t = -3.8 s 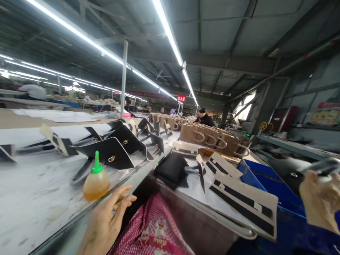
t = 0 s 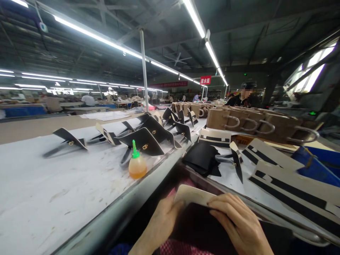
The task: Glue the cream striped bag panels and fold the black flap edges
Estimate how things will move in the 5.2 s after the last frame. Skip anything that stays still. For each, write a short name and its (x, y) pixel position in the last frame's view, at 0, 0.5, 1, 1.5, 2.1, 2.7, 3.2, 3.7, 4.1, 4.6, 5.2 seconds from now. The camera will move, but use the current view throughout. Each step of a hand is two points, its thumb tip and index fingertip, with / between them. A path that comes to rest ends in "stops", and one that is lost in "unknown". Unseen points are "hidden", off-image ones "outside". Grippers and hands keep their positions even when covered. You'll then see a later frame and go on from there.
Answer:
black bag flap with gold clasp: (198, 223) (194, 224) (193, 227) (195, 229) (195, 234) (196, 234) (202, 231) (204, 231) (212, 233) (216, 234) (211, 232)
left hand: (185, 199)/(192, 199) (187, 204)/(190, 191) (194, 216)/(199, 194) (188, 213)/(194, 192) (187, 211)/(193, 210) (187, 210)/(194, 208) (175, 210)/(178, 205) (179, 217)/(184, 208) (183, 222)/(190, 215) (191, 231)/(198, 224) (190, 198)/(196, 190)
right hand: (212, 209)/(208, 212) (208, 204)/(197, 203) (206, 206)/(191, 198) (208, 209)/(193, 199) (203, 217)/(188, 205) (204, 216)/(188, 206) (217, 208)/(215, 207) (217, 200)/(218, 205) (220, 200)/(219, 198) (223, 201)/(213, 201) (216, 202)/(207, 197)

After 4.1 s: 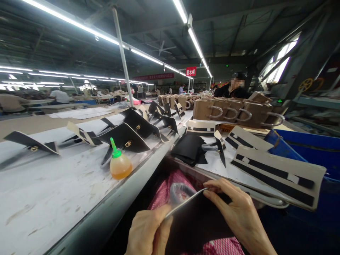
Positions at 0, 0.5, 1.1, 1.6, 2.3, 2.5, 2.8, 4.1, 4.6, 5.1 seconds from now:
black bag flap with gold clasp: (195, 222) (200, 222) (196, 220) (191, 207) (199, 214) (201, 216) (197, 213) (206, 213) (209, 212) (201, 210)
left hand: (166, 218)/(174, 209) (173, 227)/(182, 217) (177, 190)/(182, 181) (166, 187)/(173, 188) (173, 200)/(186, 203) (174, 203)/(186, 213) (172, 192)/(183, 196) (194, 194)/(204, 200) (200, 188)/(206, 183) (200, 168)/(205, 179)
right hand: (204, 188)/(203, 187) (207, 189)/(198, 190) (200, 192)/(192, 187) (229, 195)/(230, 200) (234, 187)/(235, 189) (232, 190)/(236, 190) (233, 189)/(237, 191) (232, 188)/(236, 196) (234, 190)/(237, 202) (263, 200)/(239, 191)

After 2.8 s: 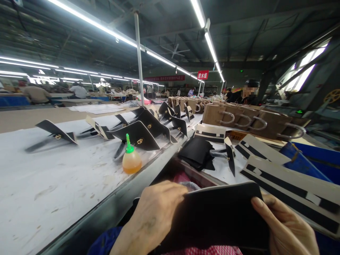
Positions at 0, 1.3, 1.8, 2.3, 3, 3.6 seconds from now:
black bag flap with gold clasp: (207, 218) (219, 219) (222, 218) (217, 215) (199, 203) (189, 211)
left hand: (184, 192)/(195, 199) (207, 198)/(217, 206) (214, 193)/(219, 189) (216, 173)/(221, 184) (191, 188)/(197, 163) (182, 177)/(181, 176)
right hand: (248, 199)/(250, 203) (248, 197)/(252, 206) (250, 200)/(253, 213) (285, 215)/(257, 202) (213, 186)/(213, 193) (198, 188)/(196, 193)

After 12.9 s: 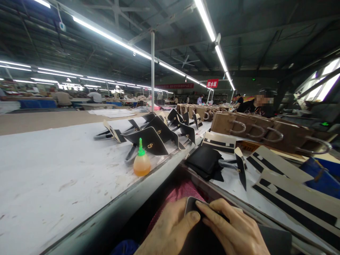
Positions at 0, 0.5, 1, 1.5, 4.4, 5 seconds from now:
black bag flap with gold clasp: (203, 232) (203, 228) (201, 228) (203, 230) (219, 228) (222, 225)
left hand: (193, 208)/(191, 197) (184, 203)/(191, 200) (180, 198)/(187, 196) (179, 209)/(185, 201) (189, 202)/(196, 210) (195, 200)/(202, 213)
right hand: (210, 216)/(196, 202) (216, 205)/(218, 204) (217, 199)/(221, 197) (220, 197)/(217, 194) (266, 215)/(265, 209) (263, 206)/(265, 205)

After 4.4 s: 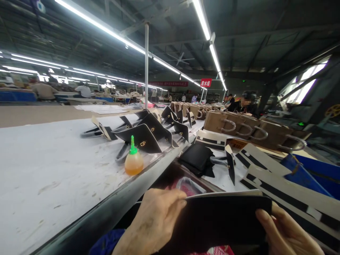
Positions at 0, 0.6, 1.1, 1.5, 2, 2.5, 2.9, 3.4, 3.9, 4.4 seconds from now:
black bag flap with gold clasp: (210, 223) (213, 221) (211, 215) (215, 218) (214, 220) (222, 224) (220, 224) (237, 226) (195, 210) (195, 203)
left hand: (181, 200)/(188, 207) (188, 198)/(194, 210) (201, 203)/(210, 209) (201, 196)/(214, 195) (216, 201)/(224, 214) (210, 205)/(226, 203) (208, 205)/(224, 205) (238, 197)/(247, 202) (213, 167)/(211, 189) (188, 179)/(191, 162)
right hand: (253, 208)/(252, 203) (251, 200)/(252, 199) (249, 192)/(245, 194) (251, 197)/(249, 198) (250, 201)/(252, 212) (252, 201)/(253, 210) (250, 202)/(251, 214) (246, 206)/(247, 215) (206, 202)/(193, 191) (209, 191)/(214, 203)

